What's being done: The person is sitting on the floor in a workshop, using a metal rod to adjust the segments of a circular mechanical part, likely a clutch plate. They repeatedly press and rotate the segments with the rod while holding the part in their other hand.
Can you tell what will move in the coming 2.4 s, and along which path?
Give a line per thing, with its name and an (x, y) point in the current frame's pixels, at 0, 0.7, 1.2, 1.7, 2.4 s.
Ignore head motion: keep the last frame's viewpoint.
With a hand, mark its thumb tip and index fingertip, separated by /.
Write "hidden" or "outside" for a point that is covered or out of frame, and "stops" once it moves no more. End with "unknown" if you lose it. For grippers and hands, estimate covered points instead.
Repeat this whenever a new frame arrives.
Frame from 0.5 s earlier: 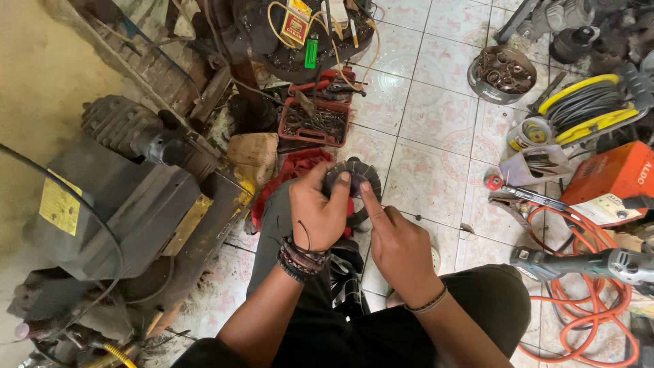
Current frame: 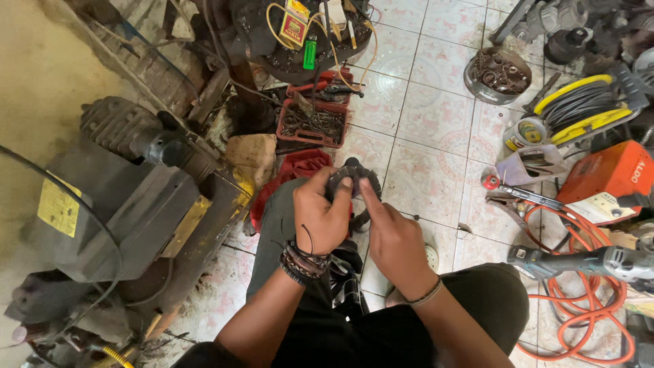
thin flat metal blade: (361, 178) (405, 216) (387, 216) (359, 184) (357, 185)
left hand: (340, 180)/(350, 180) (309, 180)/(327, 172) (327, 179)/(335, 174) (333, 180)/(339, 172) (333, 177)/(336, 169)
right hand: (379, 215)/(361, 182) (406, 204)/(416, 167) (392, 219)/(382, 185) (382, 222)/(361, 189) (379, 222)/(357, 188)

